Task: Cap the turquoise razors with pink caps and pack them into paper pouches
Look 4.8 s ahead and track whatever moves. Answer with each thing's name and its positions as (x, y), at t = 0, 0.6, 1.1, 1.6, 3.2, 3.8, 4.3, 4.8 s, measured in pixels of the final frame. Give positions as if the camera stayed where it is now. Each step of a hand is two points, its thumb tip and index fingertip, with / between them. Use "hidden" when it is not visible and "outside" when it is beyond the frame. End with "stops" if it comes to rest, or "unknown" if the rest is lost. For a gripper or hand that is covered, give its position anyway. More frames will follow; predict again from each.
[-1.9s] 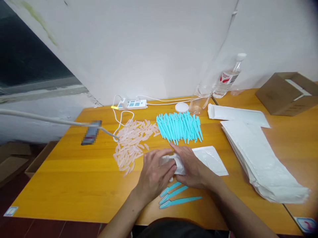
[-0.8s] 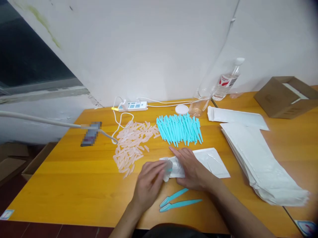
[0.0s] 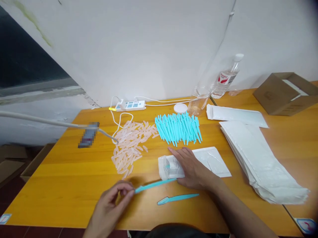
white paper pouch: (197, 163) (196, 164) (197, 164) (196, 163) (233, 114) stops
capped turquoise razor: (178, 198) (183, 202) (151, 174) hidden hidden hidden hidden hidden
turquoise razor: hidden hidden hidden hidden hidden (174, 139) (171, 152) (172, 159)
left hand: (135, 190)/(135, 193) (160, 208)/(164, 201) (131, 180)/(132, 177) (157, 174)/(158, 167) (159, 157)/(161, 160) (168, 136)/(168, 139) (156, 160)/(159, 159) (152, 156)/(154, 158)
right hand: (181, 176)/(168, 151) (181, 178)/(167, 152) (181, 177)/(168, 151) (179, 176)/(168, 149) (203, 124)/(205, 124) (175, 137)/(176, 145) (173, 155)/(175, 159) (173, 159)/(177, 168)

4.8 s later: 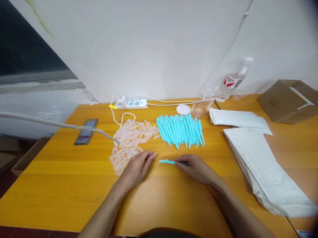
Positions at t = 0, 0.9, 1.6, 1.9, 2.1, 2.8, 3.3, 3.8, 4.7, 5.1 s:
turquoise razor: (175, 163) (179, 166) (181, 168) (177, 168) (180, 167) (182, 172) (182, 172) (182, 172) (182, 172) (184, 176)
turquoise razor: hidden hidden hidden hidden hidden (172, 136) (183, 151) (178, 160) (183, 168) (184, 173)
translucent pink cap: (154, 155) (160, 164) (171, 169) (172, 169) (171, 171) (168, 177) stops
translucent pink cap: hidden hidden hidden hidden hidden hidden (155, 152) (153, 154) (170, 166) (168, 169)
left hand: (154, 158)/(155, 160) (155, 164)/(157, 168) (166, 168)/(167, 171) (169, 170)/(171, 168) (170, 171)/(174, 166) (159, 139)/(159, 140) (155, 153)/(158, 153) (155, 157)/(157, 156) (168, 167)/(170, 164) (173, 178)/(181, 169)
right hand: (176, 163)/(180, 172) (181, 167)/(181, 175) (178, 168)/(177, 173) (180, 165)/(180, 170) (174, 142)/(177, 140) (173, 134)/(172, 135) (182, 153)/(182, 160) (180, 161)/(179, 169) (187, 158)/(193, 168) (178, 136)/(180, 138)

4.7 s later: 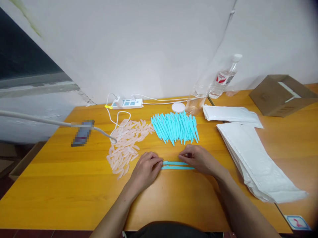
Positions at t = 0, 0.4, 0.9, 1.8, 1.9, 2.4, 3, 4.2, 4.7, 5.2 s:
turquoise razor: (177, 163) (179, 168) (174, 169) stops
turquoise razor: hidden hidden hidden (174, 146) (174, 149) (172, 153) (173, 155) (175, 168) stops
translucent pink cap: (165, 163) (163, 166) (160, 170) stops
translucent pink cap: hidden hidden hidden (151, 152) (154, 152) (156, 150) (160, 154) (161, 167) stops
left hand: (163, 163)/(165, 160) (168, 174)/(176, 165) (148, 162)/(151, 152) (151, 150)/(153, 146) (153, 150)/(153, 148) (154, 149)/(153, 149) (158, 154)/(157, 154) (146, 164)/(150, 155) (141, 141)/(143, 142) (145, 144)/(147, 144)
right hand: (181, 154)/(187, 163) (172, 134)/(175, 135) (171, 128)/(173, 128) (177, 149)/(176, 153) (176, 151)/(175, 156) (175, 155)/(174, 159) (174, 154)/(180, 164) (170, 134)/(171, 135) (169, 134)/(171, 134) (173, 136)/(174, 139)

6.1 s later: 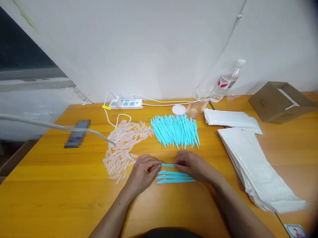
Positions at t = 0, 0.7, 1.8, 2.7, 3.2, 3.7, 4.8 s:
turquoise razor: hidden hidden (173, 157) (174, 158) (183, 160) (185, 159) (175, 162)
translucent pink cap: hidden hidden hidden (178, 137) hidden hidden (156, 159)
left hand: (160, 165)/(164, 165) (156, 167)/(161, 157) (138, 153)/(140, 155) (152, 156)/(154, 155) (183, 146)/(184, 141) (184, 144)/(183, 146) (153, 162)/(156, 159)
right hand: (175, 164)/(177, 170) (171, 129)/(172, 129) (176, 156)/(174, 164) (179, 158)/(177, 167) (189, 160)/(189, 169) (190, 160)/(189, 169) (180, 161)/(181, 171)

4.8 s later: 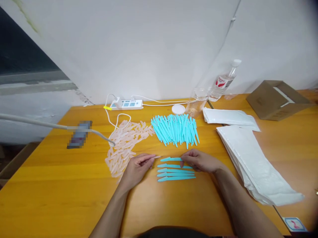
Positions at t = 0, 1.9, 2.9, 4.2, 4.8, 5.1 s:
turquoise razor: (176, 159) (175, 162) (176, 169) stops
translucent pink cap: (157, 157) (163, 161) (163, 168) stops
translucent pink cap: hidden hidden hidden (155, 155) (160, 158) (160, 160)
left hand: (154, 159)/(157, 157) (165, 166)/(166, 159) (145, 164)/(146, 149) (154, 157)/(154, 160) (157, 159)/(155, 166) (157, 161)/(155, 168)

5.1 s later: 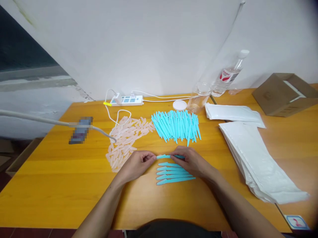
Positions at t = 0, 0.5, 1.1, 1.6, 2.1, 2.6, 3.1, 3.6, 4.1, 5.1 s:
turquoise razor: (176, 180) (176, 180) (176, 180) (176, 180) (176, 180) (176, 180) (176, 180) (176, 180) (176, 180) (182, 192)
turquoise razor: (175, 176) (175, 176) (175, 176) (175, 176) (175, 176) (175, 176) (175, 176) (175, 176) (175, 176) (182, 188)
turquoise razor: (175, 173) (175, 173) (175, 173) (175, 173) (175, 173) (175, 173) (175, 173) (175, 173) (175, 173) (182, 184)
turquoise razor: (175, 169) (175, 169) (175, 169) (175, 169) (175, 169) (175, 169) (175, 169) (175, 169) (175, 169) (182, 181)
turquoise razor: (176, 165) (176, 165) (176, 165) (176, 165) (176, 165) (176, 165) (176, 165) (176, 165) (176, 165) (184, 177)
turquoise razor: (173, 157) (175, 161) (175, 161) (175, 161) (175, 161) (175, 161) (175, 161) (175, 161) (175, 161) (184, 174)
turquoise razor: hidden hidden hidden hidden hidden (173, 148) (174, 148) (175, 148) (174, 149) (180, 170)
translucent pink cap: hidden hidden hidden hidden hidden (136, 148) (153, 146) (155, 148) (161, 150) hidden
left hand: (156, 157)/(155, 164) (162, 165)/(165, 160) (159, 160)/(165, 155) (136, 154)/(142, 151) (133, 154)/(138, 151) (133, 153)/(137, 154) (148, 147)/(151, 146) (151, 149)/(153, 146) (157, 151)/(159, 149) (180, 193)/(185, 174)
right hand: (172, 157)/(170, 161) (173, 166)/(174, 165) (186, 136)/(186, 138) (174, 131)/(179, 130) (181, 125)/(181, 131) (179, 146)/(184, 153) (180, 146)/(184, 153) (181, 145)/(184, 152) (179, 148)/(181, 154) (176, 129)/(178, 128)

